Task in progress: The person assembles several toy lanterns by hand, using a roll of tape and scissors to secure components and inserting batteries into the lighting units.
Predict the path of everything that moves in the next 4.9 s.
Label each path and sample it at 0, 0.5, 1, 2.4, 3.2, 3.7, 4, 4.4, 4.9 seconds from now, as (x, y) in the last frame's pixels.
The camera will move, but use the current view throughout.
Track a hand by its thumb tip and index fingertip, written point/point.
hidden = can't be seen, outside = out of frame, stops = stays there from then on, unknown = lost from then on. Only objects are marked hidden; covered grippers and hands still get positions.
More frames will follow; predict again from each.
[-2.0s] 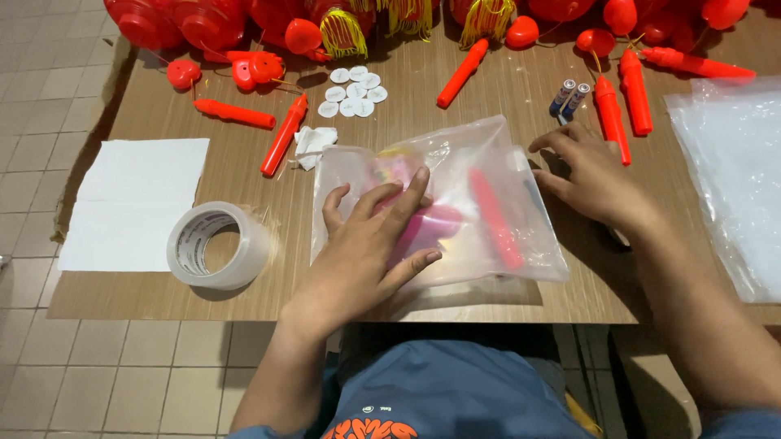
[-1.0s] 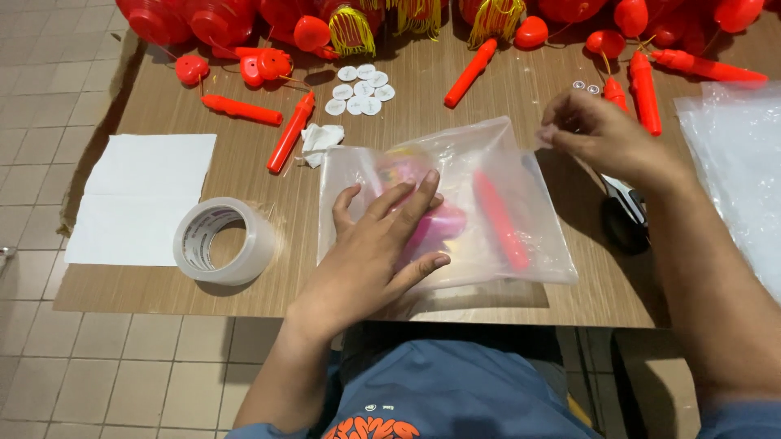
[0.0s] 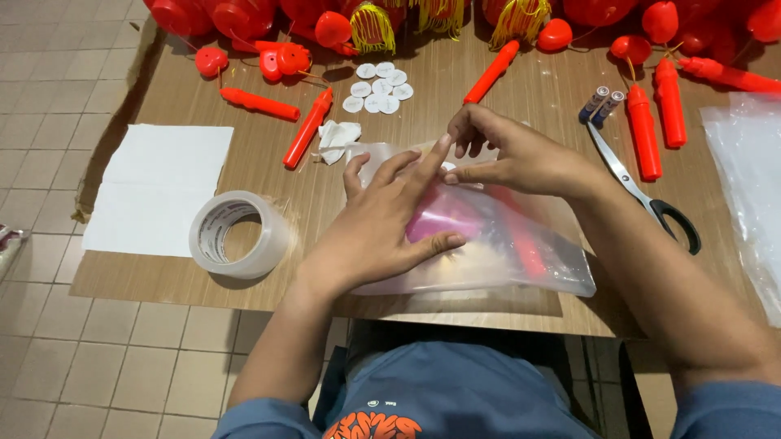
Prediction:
left hand: (463, 242)/(446, 141) (456, 232)/(442, 142) (452, 230)/(440, 141) (445, 214)/(433, 134) (446, 214)/(436, 136) (445, 213)/(435, 136) (447, 214)/(436, 136) stops
right hand: (448, 178)/(451, 150) (453, 142)/(443, 130) (456, 142)/(445, 130) (503, 172)/(500, 158) (462, 176)/(459, 156) (469, 172)/(468, 161) (462, 179)/(463, 164) (457, 185)/(461, 167) (456, 186)/(456, 165)

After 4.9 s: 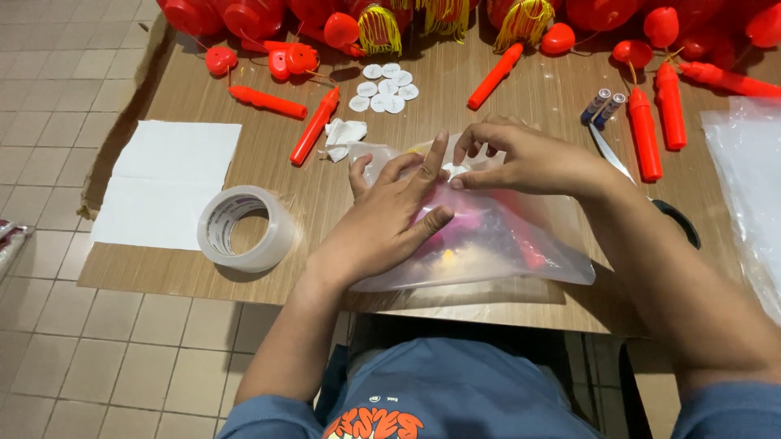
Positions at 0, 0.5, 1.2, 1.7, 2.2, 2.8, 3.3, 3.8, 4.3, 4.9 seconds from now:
clear bag packed with a pink and red lantern: (467, 216) (468, 217) (467, 219) (466, 219) (455, 216) (468, 232) (469, 236) outside outside outside
round white label with clear tape: (455, 172) (454, 172) (456, 175) (457, 174) (459, 170) (484, 170) (501, 184) outside outside outside
left hand: (453, 212)/(444, 136) (455, 213)/(446, 138) (456, 216)/(449, 141) (453, 216)/(444, 138) (349, 205)/(320, 171) (395, 242)/(362, 185) (407, 246)/(378, 189) (451, 235)/(444, 201) (454, 239)/(448, 204) (448, 238)/(440, 205)
right hand: (459, 183)/(458, 164) (458, 177)/(455, 141) (457, 160)/(462, 131) (466, 157)/(471, 129) (537, 207)/(554, 182) (504, 227)/(509, 211) (507, 236)/(515, 214) outside outside unknown

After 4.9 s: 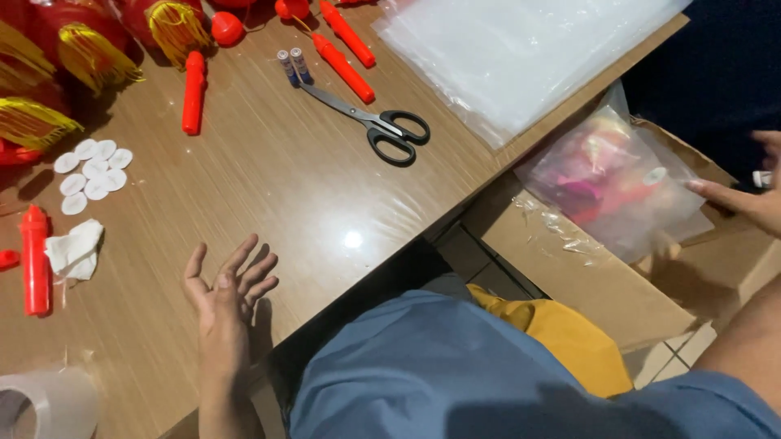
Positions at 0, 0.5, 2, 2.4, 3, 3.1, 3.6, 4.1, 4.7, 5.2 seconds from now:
clear bag packed with a pink and red lantern: (613, 180) (615, 182) (537, 202) stops
empty clear plastic bag: hidden hidden hidden (240, 199) (292, 315) (303, 290) (291, 231) (269, 197) (265, 198) (259, 205)
left hand: (221, 274)/(207, 247) (222, 279)/(208, 245) (212, 285)/(202, 253) (54, 366)/(54, 315) (147, 306)/(138, 258) (227, 271)/(189, 237) (218, 182)/(185, 159) (194, 146)/(159, 122) (245, 181)/(220, 156) (316, 296)/(303, 248)

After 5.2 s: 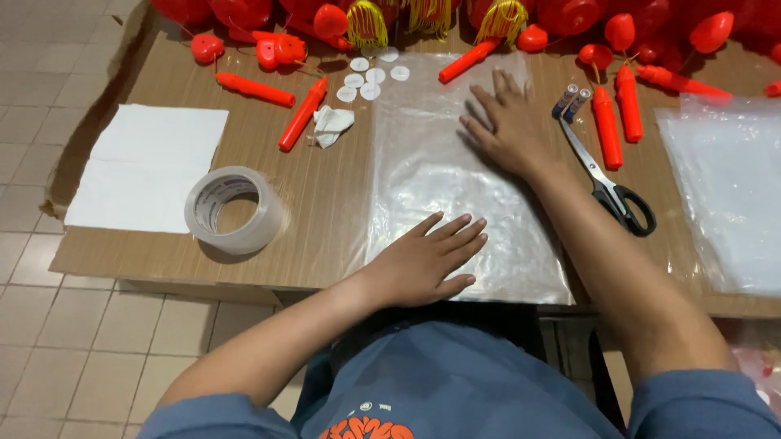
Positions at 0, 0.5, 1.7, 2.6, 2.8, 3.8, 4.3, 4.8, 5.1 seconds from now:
left hand: (472, 281)/(484, 238) (439, 242)/(434, 205) (453, 258)/(451, 224) (447, 227)/(454, 216) (493, 175)/(498, 161) (491, 50)/(496, 33) (485, 32)/outside outside outside
right hand: (460, 120)/(470, 83) (468, 251)/(453, 209) (373, 137)/(366, 111) (530, 28)/outside outside outside outside outside outside

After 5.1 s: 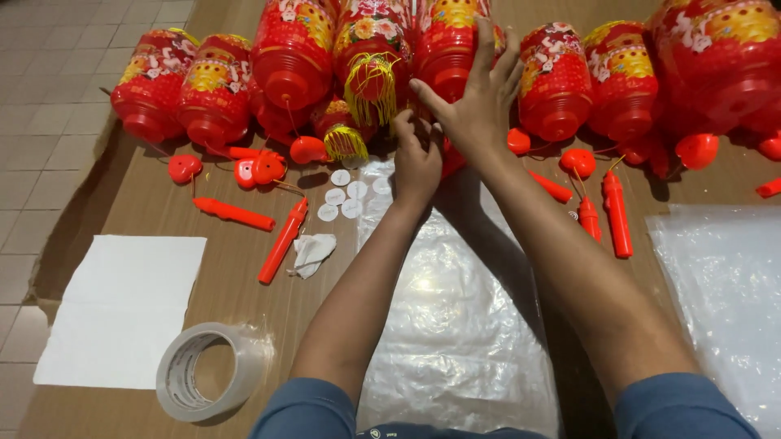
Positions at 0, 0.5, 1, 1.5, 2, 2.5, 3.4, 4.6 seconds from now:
red lantern with gold and floral print: (718, 59) (723, 45) (590, 42) (536, 48) stops
left hand: (434, 128)/(418, 113) (424, 129)/(419, 123) (421, 135)/(418, 128) stops
right hand: (413, 81)/(479, 21) (696, 61)/outside (555, 35)/(665, 12) (608, 20)/(653, 5) (621, 66)/(637, 47) (730, 50)/(759, 50) outside outside

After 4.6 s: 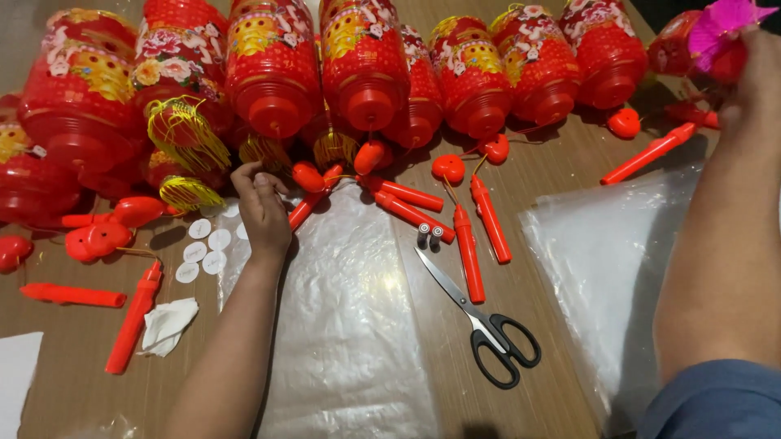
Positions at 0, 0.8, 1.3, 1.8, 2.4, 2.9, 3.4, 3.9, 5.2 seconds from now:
red lantern with pink fan: (710, 43) (472, 28) (455, 65) (459, 77) stops
red lantern with floral print: (604, 51) (604, 51) (604, 51) (604, 45) (584, 53) (508, 108) hidden hidden hidden
red floral lantern with heart charm: (22, 165) (22, 165) (22, 165) (22, 165) (22, 165) (22, 165) (22, 165) (22, 165) outside
left hand: (255, 178)/(261, 164) (255, 178)/(262, 168) (257, 178)/(264, 169) (258, 177)/(264, 167) (256, 177)/(261, 166) (25, 183)/(37, 155) outside outside outside
right hand: (736, 26)/(728, 29) (461, 64)/(455, 65) (473, 92)/(469, 85) (592, 70)/(659, 40) (590, 86)/(647, 44) unknown

